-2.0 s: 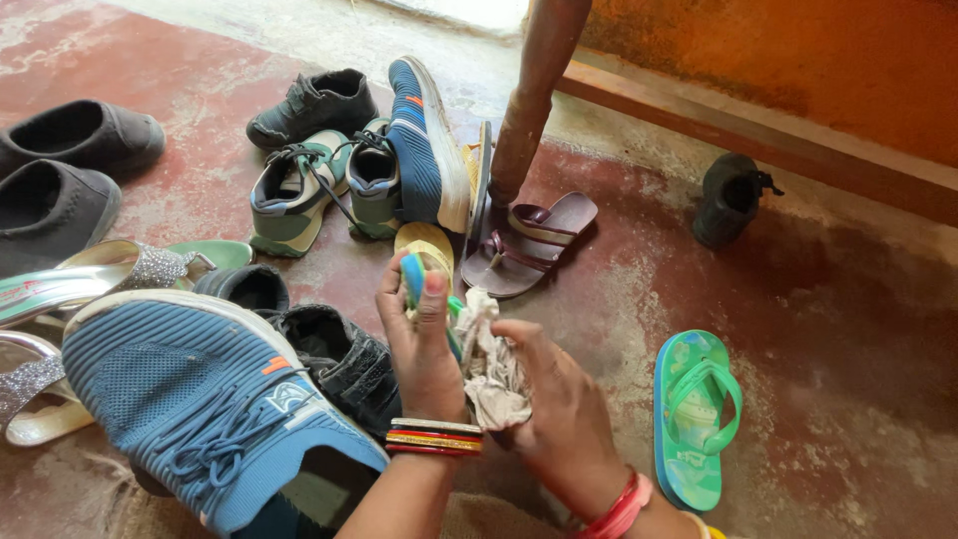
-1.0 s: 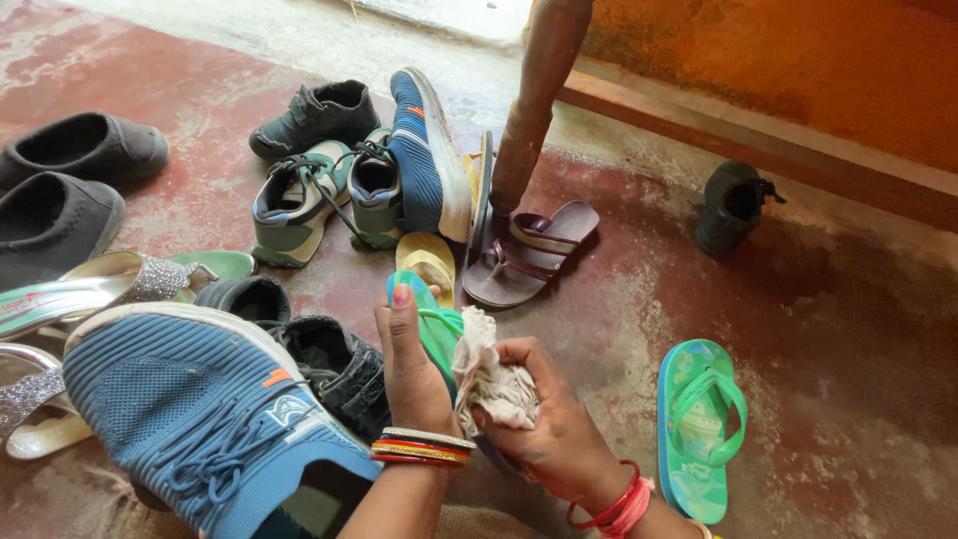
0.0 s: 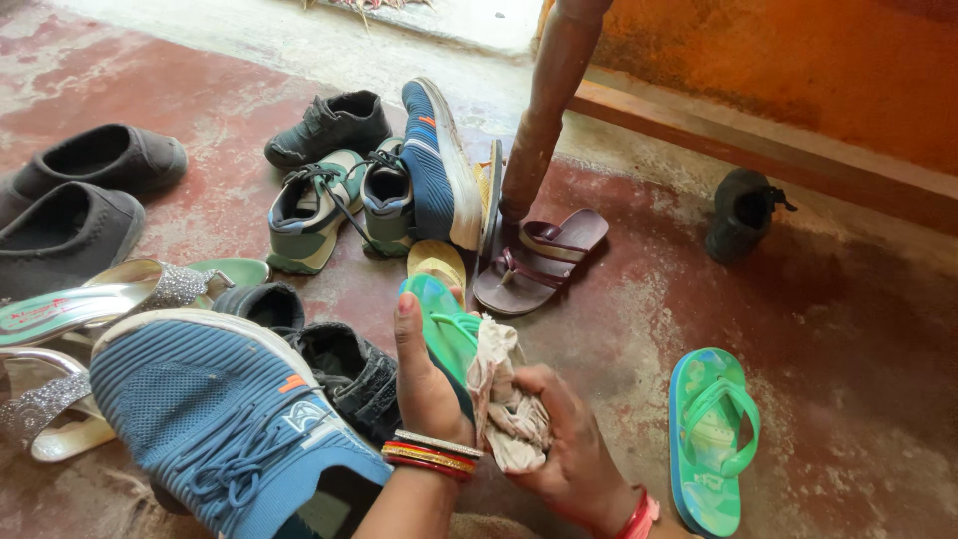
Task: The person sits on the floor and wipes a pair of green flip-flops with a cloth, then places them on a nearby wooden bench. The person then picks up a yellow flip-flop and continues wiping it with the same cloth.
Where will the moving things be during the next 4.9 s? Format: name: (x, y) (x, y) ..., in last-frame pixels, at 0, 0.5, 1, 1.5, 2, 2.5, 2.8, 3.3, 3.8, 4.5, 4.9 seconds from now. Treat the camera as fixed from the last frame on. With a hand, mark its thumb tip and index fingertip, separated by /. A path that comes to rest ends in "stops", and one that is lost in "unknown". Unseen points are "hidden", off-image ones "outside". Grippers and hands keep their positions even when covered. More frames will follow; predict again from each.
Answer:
green flip-flop with blue sole: (454, 352) (494, 391) (470, 377) (505, 353) (544, 379) (496, 389) (526, 412) (520, 399) (536, 392) (504, 417) (537, 385)
crumpled whitish-pink cloth: (506, 401) (557, 376) (519, 407) (540, 365) (588, 409) (520, 364) (568, 383) (582, 399) (585, 452) (525, 351) (583, 439)
left hand: (397, 310)/(446, 296) (416, 308)/(458, 285) (402, 305)/(468, 295) (524, 327)/(510, 289) (571, 353)/(554, 294) (487, 311)/(500, 281) (536, 326)/(527, 292) (522, 325)/(522, 282) (570, 364)/(554, 307) (495, 310)/(511, 288) (565, 355)/(551, 296)
right hand: (501, 448)/(512, 390) (560, 391)/(555, 352) (527, 447)/(522, 432) (521, 400)/(535, 349) (565, 342)/(547, 320) (520, 394)/(514, 349) (556, 344)/(558, 321) (571, 318)/(542, 330) (559, 357)/(539, 353) (515, 366)/(520, 345) (558, 339)/(536, 347)

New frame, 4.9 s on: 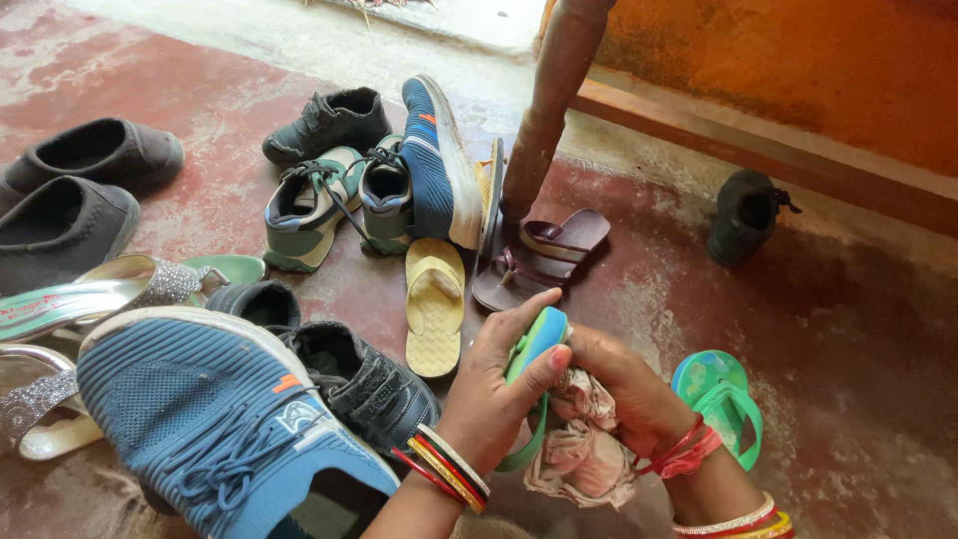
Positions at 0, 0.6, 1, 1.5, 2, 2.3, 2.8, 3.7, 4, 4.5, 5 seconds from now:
green flip-flop with blue sole: (534, 382) (500, 403) (524, 411) (500, 418) (520, 407) (519, 407) (516, 400) (519, 422) (499, 423) (519, 423) (517, 419)
crumpled whitish-pink cloth: (581, 437) (551, 389) (585, 400) (529, 334) (567, 370) (575, 363) (583, 431) (579, 358) (537, 375) (578, 363) (591, 358)
left hand: (564, 352)/(550, 292) (521, 323)/(511, 283) (546, 340)/(554, 297) (488, 303)/(530, 283) (538, 325)/(542, 282) (515, 314)/(542, 278) (530, 329)/(549, 281) (513, 314)/(559, 292) (493, 302)/(526, 281) (524, 319)/(553, 290) (532, 328)/(539, 295)
right hand: (557, 335)/(534, 343) (518, 352)/(526, 338) (593, 325)/(568, 328) (516, 369)/(526, 327) (563, 343)/(563, 323) (576, 333)/(572, 311) (567, 365)/(541, 362) (579, 315)/(566, 293) (533, 378)/(539, 339) (567, 362)/(573, 328) (582, 340)/(577, 308)

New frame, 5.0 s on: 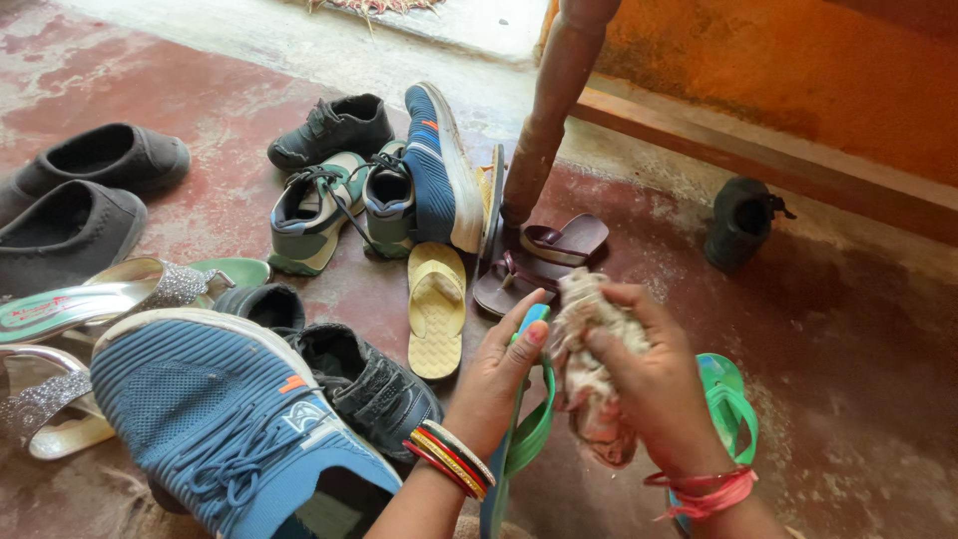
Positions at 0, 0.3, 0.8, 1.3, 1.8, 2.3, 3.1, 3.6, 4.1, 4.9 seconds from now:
green flip-flop with blue sole: (521, 419) (498, 414) (510, 391) (506, 404) (511, 417) (533, 416) (527, 402) (495, 410) (504, 423) (471, 384)
crumpled whitish-pink cloth: (594, 359) (527, 377) (531, 409) (535, 442) (569, 387) (592, 432) (578, 430) (528, 399) (557, 428) (518, 402)
left hand: (536, 329)/(542, 297) (515, 312)/(515, 288) (531, 333)/(515, 294) (526, 328)/(516, 294) (512, 323)/(534, 295) (574, 359)/(556, 299) (562, 346)/(543, 290) (476, 307)/(494, 281) (511, 312)/(528, 288) (428, 295)/(446, 270)
right hand: (585, 341)/(581, 309) (514, 411)/(523, 386) (513, 450)/(516, 434) (511, 431)/(516, 418) (540, 363)/(549, 331) (558, 354)/(544, 348) (561, 344)/(540, 339) (513, 387)/(510, 363) (523, 370)/(525, 359) (505, 417)/(507, 384)

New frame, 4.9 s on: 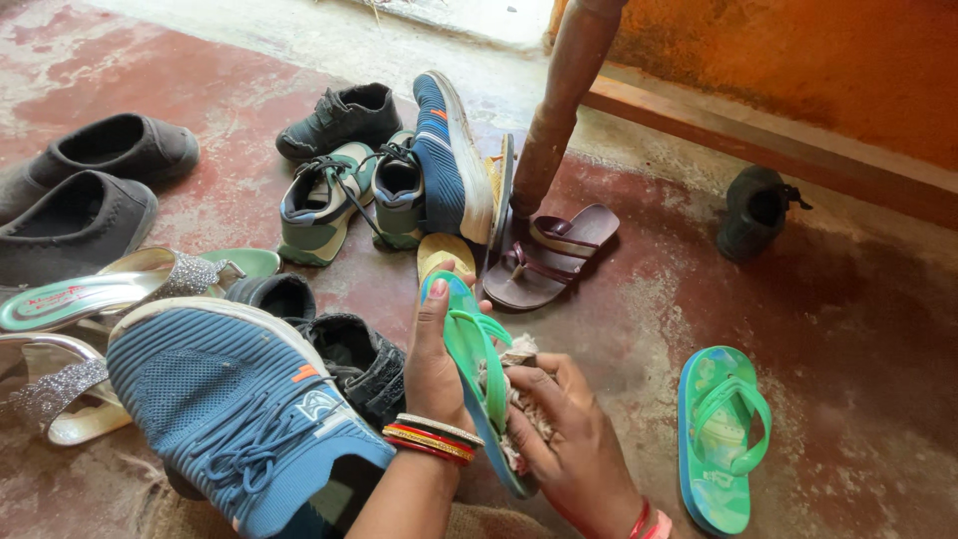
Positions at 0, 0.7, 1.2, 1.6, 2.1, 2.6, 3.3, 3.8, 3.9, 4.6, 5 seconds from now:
green flip-flop with blue sole: (477, 374) (498, 382) (479, 355) (576, 379) (554, 354) (557, 361) (530, 355) (541, 344) (545, 350) (523, 328) (519, 310)
crumpled whitish-pink cloth: (525, 392) (509, 360) (599, 418) (684, 347) (618, 360) (603, 351) (573, 364) (612, 389) (613, 400) (634, 406) (632, 349)
left hand: (434, 286)/(452, 260) (479, 288)/(484, 249) (447, 279)/(455, 251) (569, 339)/(587, 312) (552, 328)/(549, 300) (562, 352)/(565, 320) (559, 364)/(558, 344) (527, 331)/(510, 311) (526, 329)/(511, 311) (453, 290)/(455, 275) (418, 289)/(444, 277)
right hand: (512, 407)/(513, 374) (510, 383)/(502, 328) (603, 389)/(585, 354) (702, 316)/(664, 291) (629, 311)/(623, 301) (607, 335)/(595, 320) (582, 332)/(572, 313) (617, 339)/(605, 339) (630, 346)/(614, 339) (642, 356)/(625, 342) (635, 312)/(633, 275)

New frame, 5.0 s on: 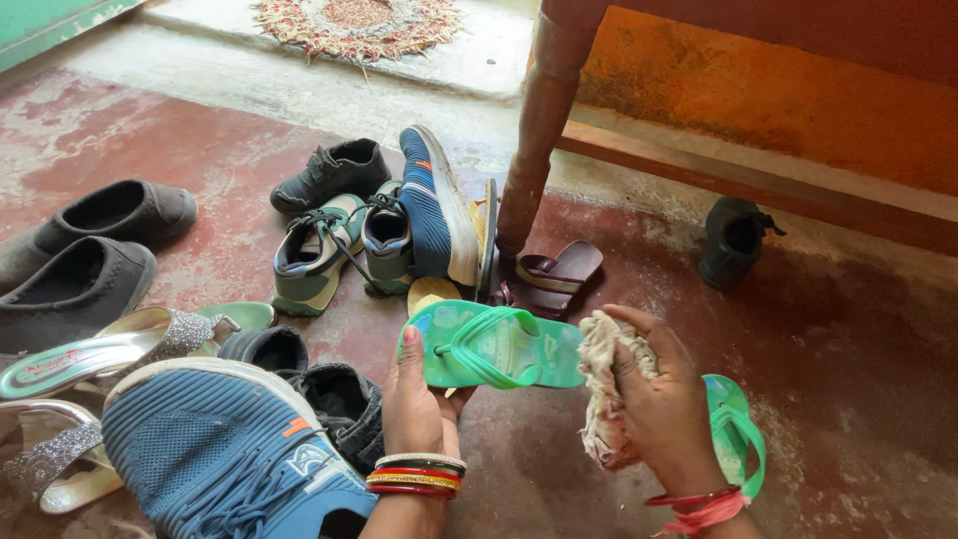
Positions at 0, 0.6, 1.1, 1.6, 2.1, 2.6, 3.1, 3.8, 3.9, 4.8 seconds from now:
green flip-flop with blue sole: (501, 347) (663, 313) (728, 399) (578, 367) (558, 371) (592, 336) (564, 374) (622, 270) (699, 215) outside
green flip-flop with blue sole: (729, 442) (729, 442) (681, 469) (525, 449) (525, 449) (524, 381) (519, 439) (573, 363) (641, 327) outside
crumpled whitish-pink cloth: (609, 382) (699, 414) (737, 483) (620, 436) (575, 428) (579, 408) (559, 430) (646, 364) (715, 343) outside
left hand: (402, 332)/(429, 318) (540, 381)/(533, 338) (525, 374)/(529, 356) (531, 394)/(520, 353) (500, 363)/(495, 331) (463, 337)/(465, 314) (476, 350)/(479, 332) (535, 337)/(490, 251) (574, 342)/(508, 228) outside
right hand: (610, 346)/(606, 310) (702, 355)/(709, 350) (717, 420)/(718, 428) (604, 389)/(606, 375) (549, 409)/(571, 386) (570, 398)/(580, 383) (545, 416)/(558, 402) (615, 326)/(614, 322) (676, 280)/(668, 276) outside

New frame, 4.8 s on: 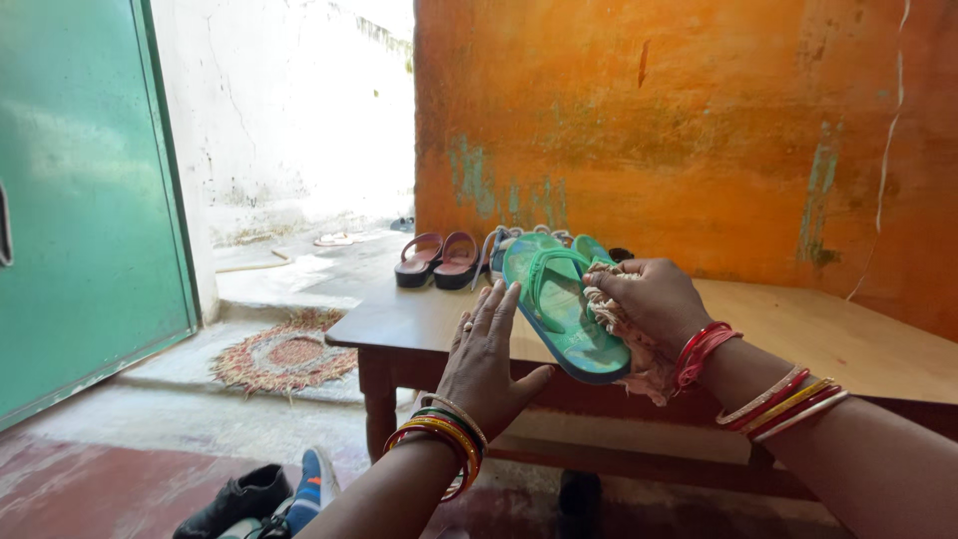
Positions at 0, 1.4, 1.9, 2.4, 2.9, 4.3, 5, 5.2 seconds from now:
green flip-flop with blue sole: (596, 266) (447, 310) (424, 308) (453, 286) stops
green flip-flop with blue sole: (561, 307) (393, 301) (371, 302) (390, 287) stops
crumpled whitish-pink cloth: (629, 337) (494, 338) (460, 334) (448, 346) (453, 331) (582, 399) (523, 383) (494, 399)
left hand: (549, 373)/(510, 283) (395, 336)/(385, 311) (383, 340)/(361, 293) (367, 342)/(337, 283) (342, 339)/(314, 299) (541, 445)/(485, 306) (513, 525)/(511, 377) (452, 535)/(481, 384)
right hand: (593, 277)/(597, 294) (464, 311)/(485, 327) (431, 340)/(442, 324) (427, 378)/(438, 331) (427, 365)/(436, 318) (575, 453)/(561, 352) (507, 384)/(512, 337) (470, 417)/(464, 337)

